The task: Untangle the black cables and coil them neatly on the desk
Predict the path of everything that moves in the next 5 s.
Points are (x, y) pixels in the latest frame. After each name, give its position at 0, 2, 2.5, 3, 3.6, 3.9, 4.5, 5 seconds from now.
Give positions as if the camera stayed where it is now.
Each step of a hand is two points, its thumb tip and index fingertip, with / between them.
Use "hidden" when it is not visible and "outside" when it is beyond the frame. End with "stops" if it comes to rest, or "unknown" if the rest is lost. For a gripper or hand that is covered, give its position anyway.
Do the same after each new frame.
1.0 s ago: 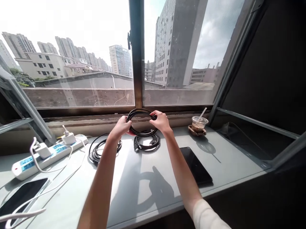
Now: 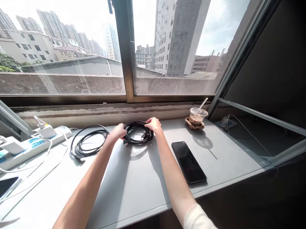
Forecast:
black cable: (89, 142) (87, 145) (84, 142) (80, 137) (50, 113) (47, 99) (108, 85) (117, 125)
left hand: (126, 133)/(127, 128) (112, 139)/(107, 140) unknown
right hand: (145, 124)/(146, 123) (158, 98)/(156, 96) (156, 95)/(155, 93) (145, 101)/(143, 101) (89, 136)/(99, 130) (98, 97)/(90, 90) (196, 71)/(183, 69) (124, 102)/(125, 94)

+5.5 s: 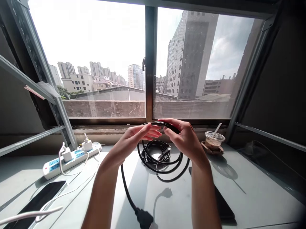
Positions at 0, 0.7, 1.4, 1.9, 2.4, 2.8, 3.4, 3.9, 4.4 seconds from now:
black cable: (160, 149) (157, 139) (150, 137) (145, 134) (152, 120) (143, 125) (139, 122) (135, 123) (142, 130)
left hand: (155, 126)/(162, 130) (157, 134)/(156, 137) (155, 136)/(153, 123) (149, 123)/(150, 120) (145, 115)/(136, 130) (140, 116)/(127, 127) (128, 113)/(127, 115) (122, 117)/(123, 114) (127, 115)/(129, 123)
right hand: (164, 128)/(157, 121) (173, 120)/(164, 115) (158, 122)/(155, 118) (149, 126)/(143, 125) (163, 113)/(158, 112) (152, 121)/(151, 126) (150, 116)/(150, 122) (148, 118)/(148, 122) (145, 129)/(149, 116)

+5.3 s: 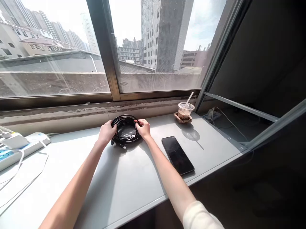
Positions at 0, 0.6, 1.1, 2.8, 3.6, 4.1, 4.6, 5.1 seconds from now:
black cable: (126, 128) (129, 129) (128, 131) (124, 133) (124, 133) (124, 133) (122, 130) (118, 131)
left hand: (116, 125)/(117, 125) (119, 123)/(119, 121) (116, 134)/(115, 131) (98, 142)/(98, 140) (101, 142)/(97, 139) (95, 141)/(96, 135) (130, 138)/(128, 137) (134, 142)/(127, 139)

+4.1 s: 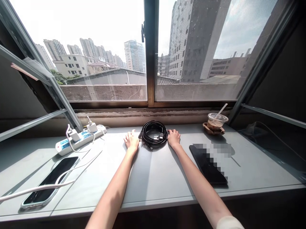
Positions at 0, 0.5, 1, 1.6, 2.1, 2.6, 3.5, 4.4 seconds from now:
black cable: (154, 135) (152, 134) (150, 134) (149, 137) (151, 139) (152, 139) (122, 136) (128, 138)
black cable: (154, 133) (154, 130) (151, 130) (146, 136) (150, 135) (151, 137) (120, 134) (106, 132)
black cable: hidden (156, 135) (156, 133) (150, 138) (150, 141) (151, 141) (122, 138) (127, 140)
left hand: (135, 135)/(135, 131) (162, 137)/(160, 136) (164, 141)/(158, 138) (162, 147)/(155, 145) (162, 146)/(152, 149) (165, 147)/(163, 134) (133, 136)/(132, 132) (122, 118)/(119, 120)
right hand: (166, 134)/(168, 131) (169, 125)/(167, 126) (163, 124)/(162, 123) (158, 126)/(155, 121) (161, 125)/(160, 128) (161, 130)/(161, 130) (163, 136)/(160, 134) (160, 135)/(160, 135)

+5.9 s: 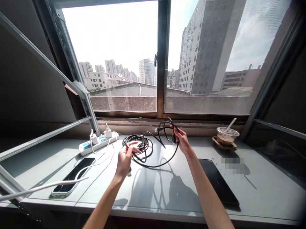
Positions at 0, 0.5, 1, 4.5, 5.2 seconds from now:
black cable: (158, 148) (159, 152) (158, 142) (143, 74) (136, 116)
left hand: (133, 144)/(137, 145) (116, 144)/(117, 140) (153, 148)/(140, 141) (159, 12)/(163, 63) (141, 90)/(140, 94)
right hand: (173, 129)/(169, 128) (175, 131)/(174, 133) (162, 120)/(156, 119) outside (153, 129)/(150, 128)

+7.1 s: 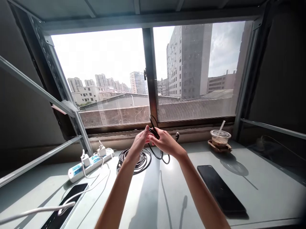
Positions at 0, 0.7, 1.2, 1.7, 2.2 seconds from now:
black cable: (159, 140) (152, 137) (149, 142) (166, 145) (166, 138)
left hand: (149, 127)/(153, 135) (131, 118)/(136, 123) (133, 120)/(139, 129) (161, 132)/(152, 123) (155, 124)/(154, 129)
right hand: (150, 133)/(152, 139) (158, 127)/(161, 131) (157, 124)/(156, 125) (167, 131)/(157, 124) (166, 125)/(164, 123)

